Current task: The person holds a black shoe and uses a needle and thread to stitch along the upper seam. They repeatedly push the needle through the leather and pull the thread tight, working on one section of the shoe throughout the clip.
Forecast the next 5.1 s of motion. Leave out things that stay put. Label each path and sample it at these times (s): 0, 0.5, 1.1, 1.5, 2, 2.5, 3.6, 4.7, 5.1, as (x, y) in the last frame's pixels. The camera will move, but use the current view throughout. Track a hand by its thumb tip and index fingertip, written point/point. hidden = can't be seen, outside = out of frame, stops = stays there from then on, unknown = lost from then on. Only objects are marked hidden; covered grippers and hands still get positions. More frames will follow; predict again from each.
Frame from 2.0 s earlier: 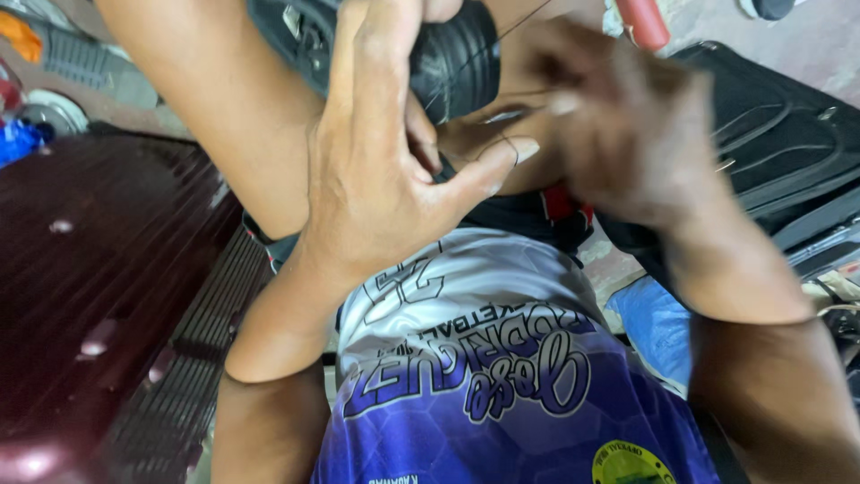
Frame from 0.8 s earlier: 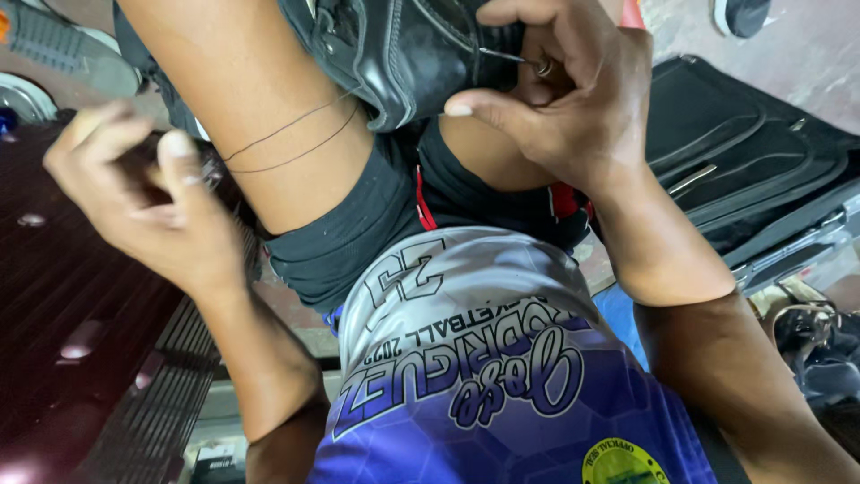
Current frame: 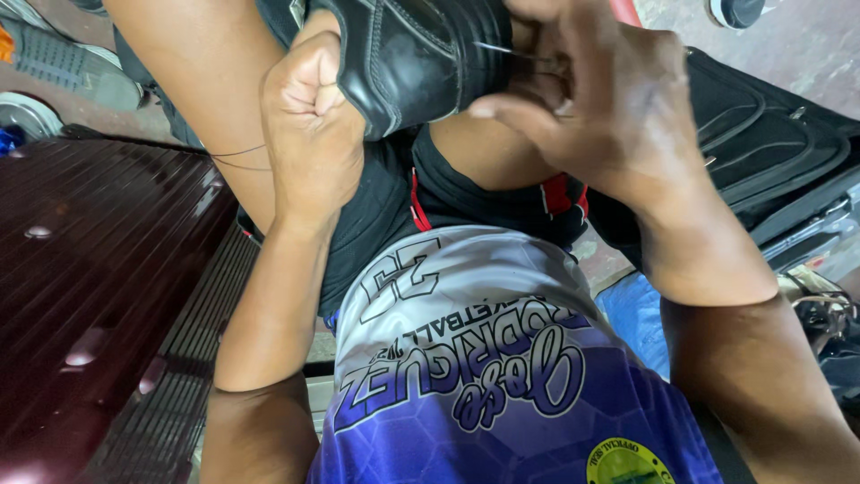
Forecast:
black leather shoe: (410, 56) (402, 39) (378, 2) (396, 25) (399, 27) (407, 37) (393, 73) (433, 72) (439, 73)
stitching awl with yellowish handle: (548, 63) (578, 48) (619, 28) (650, 13) (572, 116) (567, 116) hidden (572, 81) (505, 74)
black thread: (242, 159) (234, 155) (261, 169) (252, 156) (252, 156) (252, 156) (238, 166) hidden hidden
left hand: (371, 76)/(348, 101) (388, 87)/(409, 63) (410, 67)/(406, 76) (397, 81)/(402, 31) (435, 77)/(416, 45) (440, 80)/(418, 60) (330, 126)/(330, 115) (357, 75)/(377, 70) (382, 105)/(385, 106)
right hand: (489, 115)/(543, 26) (517, 41)/(521, 61) outside/(462, 9) outside (548, 98)/(535, 75) (539, 95)/(519, 71) (519, 82)/(525, 78) (551, 78)/(545, 73) (517, 88)/(533, 79)

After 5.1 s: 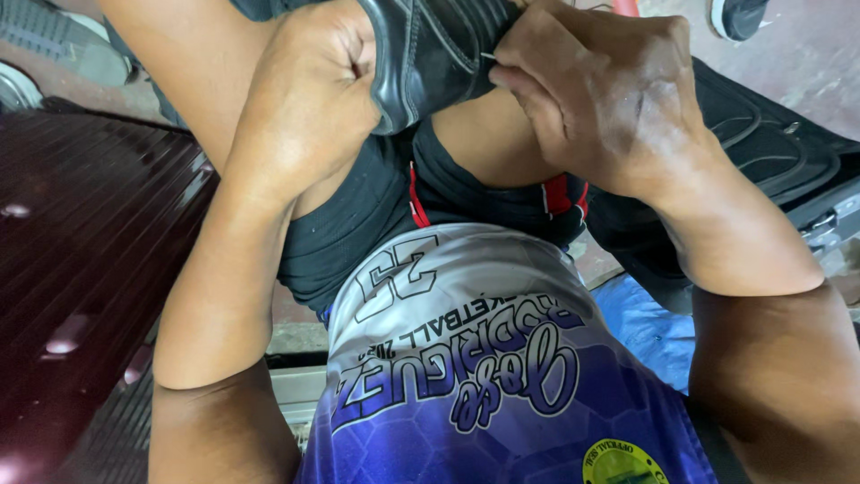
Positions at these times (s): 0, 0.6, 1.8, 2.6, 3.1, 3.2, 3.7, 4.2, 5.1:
black leather shoe: (430, 54) (446, 55) (452, 40) (435, 40) (452, 44) (432, 40) (404, 38) (389, 45) (420, 40)
stitching awl with yellowish handle: (500, 59) (514, 55) (554, 81) (527, 107) (510, 124) (556, 97) (533, 76) (528, 69) (534, 62)
black thread: hidden hidden (505, 62) (493, 137) (489, 130) (513, 84) (293, 82) (280, 80) hidden
left hand: (367, 85)/(371, 86) (408, 68)/(378, 83) (426, 33)/outside (487, 160)/outside (466, 143)/outside (420, 106)/(399, 6) (320, 77)/(279, 112) (202, 82)/(193, 66) (343, 74)/(307, 72)
right hand: (511, 74)/(529, 66) (523, 86)/(554, 64) (494, 102)/(535, 55) (660, 96)/(675, 65) (546, 99)/(537, 49) (574, 77)/(570, 10) (431, 108)/(485, 17) (440, 101)/(491, 16) (464, 109)/outside

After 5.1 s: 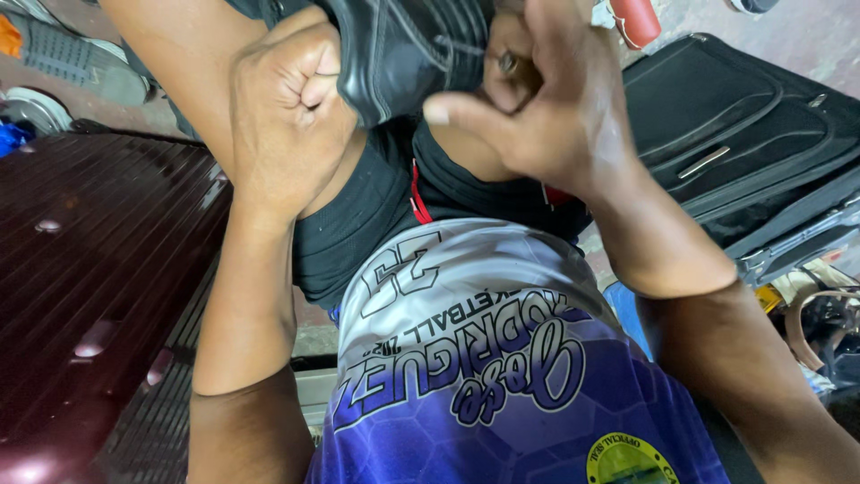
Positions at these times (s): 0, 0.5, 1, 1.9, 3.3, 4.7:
black leather shoe: (403, 51) (411, 53) (407, 53) (400, 41) (367, 22) (365, 29)
stitching awl with yellowish handle: (511, 65) (546, 68) (566, 89) (513, 31) (538, 98) hidden
left hand: (337, 88)/(302, 89) (371, 69)/(322, 87) (376, 77)/(319, 94) (389, 87)/(386, 69) (398, 71)/(380, 51) (372, 77)/(342, 56)
right hand: (449, 113)/(488, 1) (495, 104)/(539, 38) (599, 45)/(569, 71) (452, 21)/(491, 60) (506, 82)/(485, 61) (446, 71)/(470, 49)

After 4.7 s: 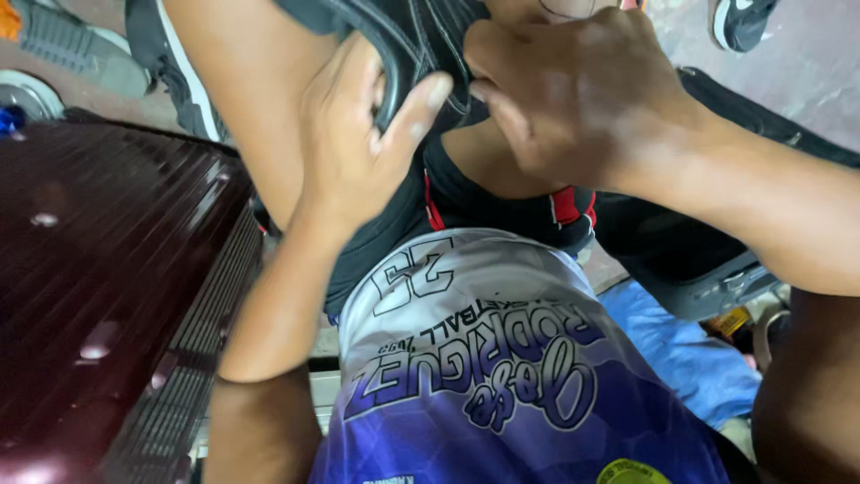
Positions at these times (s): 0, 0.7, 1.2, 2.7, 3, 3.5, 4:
black leather shoe: (417, 47) (479, 61) (452, 59) (421, 54) (418, 43) (431, 59) (435, 48)
stitching awl with yellowish handle: hidden (619, 77) (619, 77) (510, 86) (508, 86) (514, 82) (660, 82)
black thread: (564, 13) (262, 136) (316, 91) (569, 8) (566, 13) (575, 15) (535, 60)
left hand: (418, 92)/(391, 70) (216, 156)/(161, 118) (252, 116)/(244, 127) (382, 78)/(402, 85) (402, 97)/(407, 109) (383, 101)/(376, 109) (406, 106)/(387, 92)
right hand: (489, 91)/(515, 74) (574, 67)/(594, 68) (577, 75)/(596, 68) (516, 95)/(538, 82) (511, 101)/(527, 84) (539, 105)/(551, 81) (595, 91)/(655, 80)

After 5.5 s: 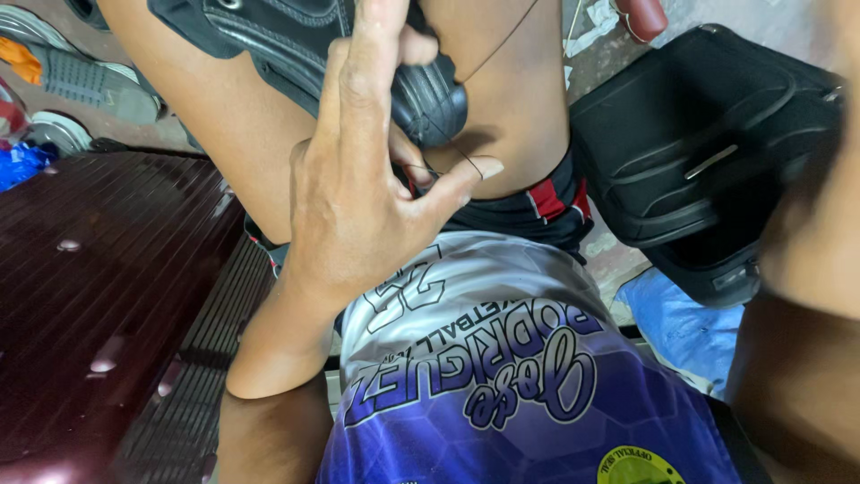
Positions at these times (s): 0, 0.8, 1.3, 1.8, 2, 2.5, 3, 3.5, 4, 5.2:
black leather shoe: (343, 56) (381, 67) (385, 58) (399, 64) (397, 61) (394, 52) (350, 14) (368, 29) (375, 37) (363, 39)
stitching awl with yellowish handle: hidden (507, 112) (515, 91) (576, 81) (549, 85) (574, 91) outside (544, 44) (620, 94) hidden
black thread: (473, 164) (536, 7) (281, 142) (430, 93) (515, 65) (544, 58) hidden hidden hidden hidden
left hand: (477, 171)/(372, 11) (354, 117)/(330, 145) (178, 137)/(168, 187) (373, 117)/(324, 128) (357, 100)/(307, 146) (367, 106)/(373, 91) (386, 103)/(378, 109) (373, 97)/(357, 113) (423, 84)/(399, 92) (405, 80)/(379, 51)

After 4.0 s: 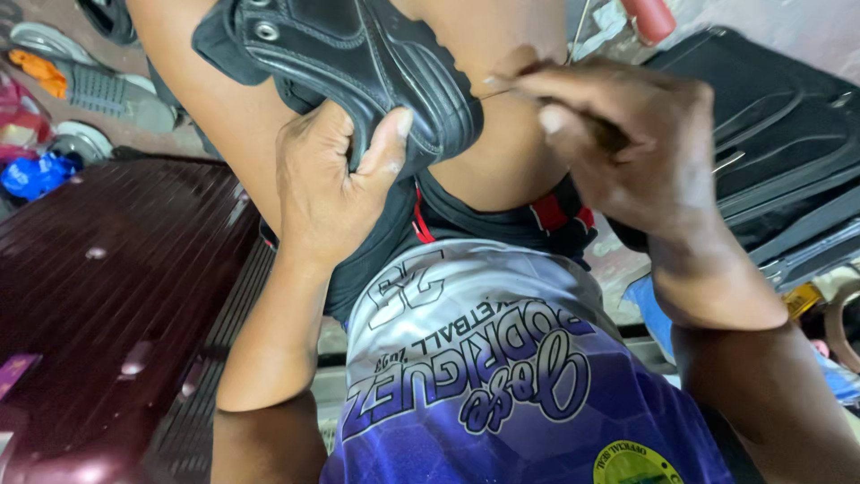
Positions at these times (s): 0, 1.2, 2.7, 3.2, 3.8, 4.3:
black leather shoe: (360, 74) (349, 77) (352, 75) (366, 97) (398, 103) (364, 113)
stitching awl with yellowish handle: (591, 124) hidden (498, 90) (426, 110) (457, 96) (637, 74)
left hand: (406, 116)/(385, 122) (391, 110)/(365, 85) (285, 114)/(308, 123) (344, 124)/(338, 147) (361, 120)/(344, 132) (337, 133)/(320, 125)
right hand: (558, 104)/(539, 89) (475, 119)/(474, 110) (449, 101)/(475, 87) (432, 117)/(455, 105) (465, 122)/(494, 82) (562, 99)/(627, 71)

